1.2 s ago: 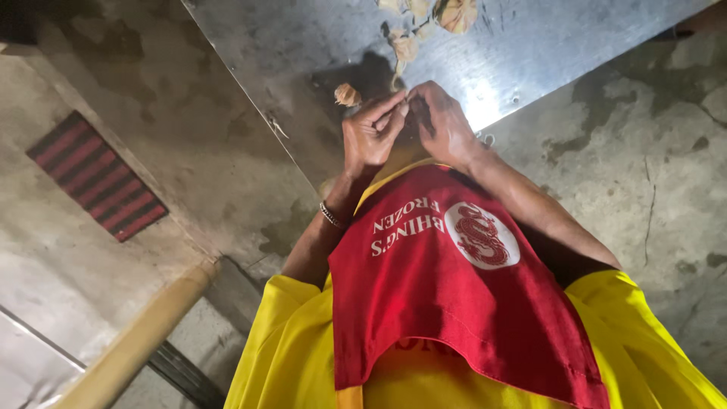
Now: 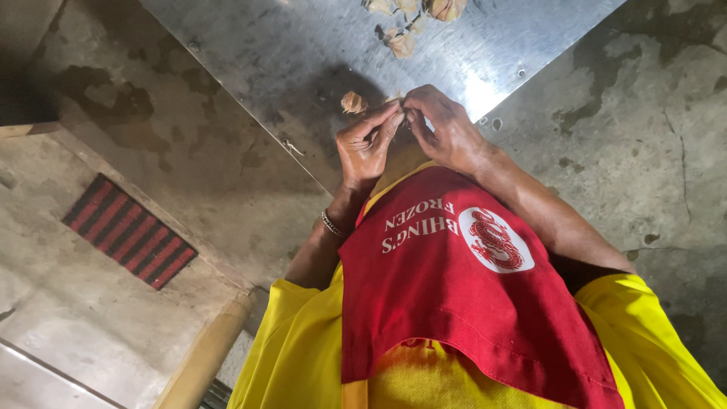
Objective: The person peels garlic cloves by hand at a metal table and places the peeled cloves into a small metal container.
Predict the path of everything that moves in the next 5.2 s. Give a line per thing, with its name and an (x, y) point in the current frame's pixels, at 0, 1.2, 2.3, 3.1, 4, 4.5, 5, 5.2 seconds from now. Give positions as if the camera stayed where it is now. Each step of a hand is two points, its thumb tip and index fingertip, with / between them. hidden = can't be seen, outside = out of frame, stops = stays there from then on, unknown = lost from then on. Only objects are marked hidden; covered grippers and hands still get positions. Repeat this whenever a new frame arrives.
left hand: (397, 120)/(395, 104) (392, 121)/(394, 107) (394, 120)/(395, 110) (399, 118)/(399, 96) (406, 117)/(404, 95) (395, 108)/(406, 100) (394, 110)/(397, 101) (384, 107)/(389, 99)
right hand: (409, 117)/(407, 106) (407, 119)/(407, 97) (406, 119)/(401, 121) (412, 112)/(412, 104) (414, 117)/(412, 113) (417, 118)/(414, 115) (417, 125)/(411, 123) (421, 112)/(417, 101)

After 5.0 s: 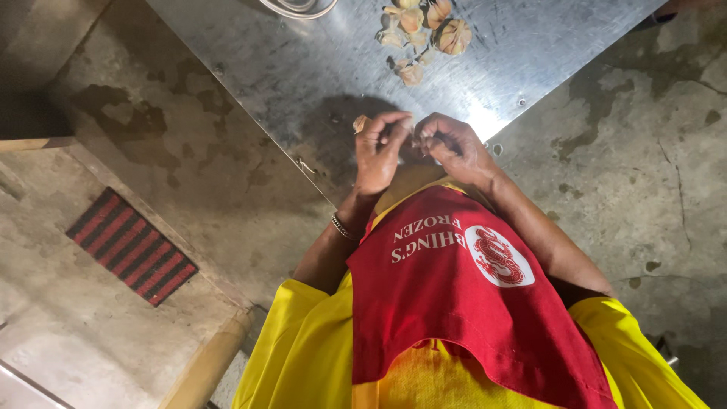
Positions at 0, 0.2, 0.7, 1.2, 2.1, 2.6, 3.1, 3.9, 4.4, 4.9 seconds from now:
small garlic clove: (413, 128) (407, 122) (415, 126) (415, 131) (413, 143) (416, 140) (429, 102) hidden hidden hidden
unpeeled brownish garlic piece: (360, 123) (360, 123) (360, 123) (360, 123) (360, 123) (360, 123) (360, 123) (360, 123) (385, 110) (381, 104)
left hand: (408, 125)/(411, 117) (398, 122)/(403, 115) (408, 135)/(410, 123) (407, 138)/(409, 127) (412, 150)/(413, 141) (414, 145)/(414, 139) (381, 147)/(377, 148) (359, 143)/(332, 121) (383, 122)/(377, 101) (375, 115)/(375, 110)
right hand: (429, 140)/(424, 138) (433, 128)/(430, 118) (437, 118)/(436, 102) (418, 133)/(415, 127) (423, 143)/(418, 142) (426, 142)/(420, 141) (432, 99)/(433, 110) (415, 146)/(408, 108) (390, 98)/(387, 70) (396, 111)/(387, 95)

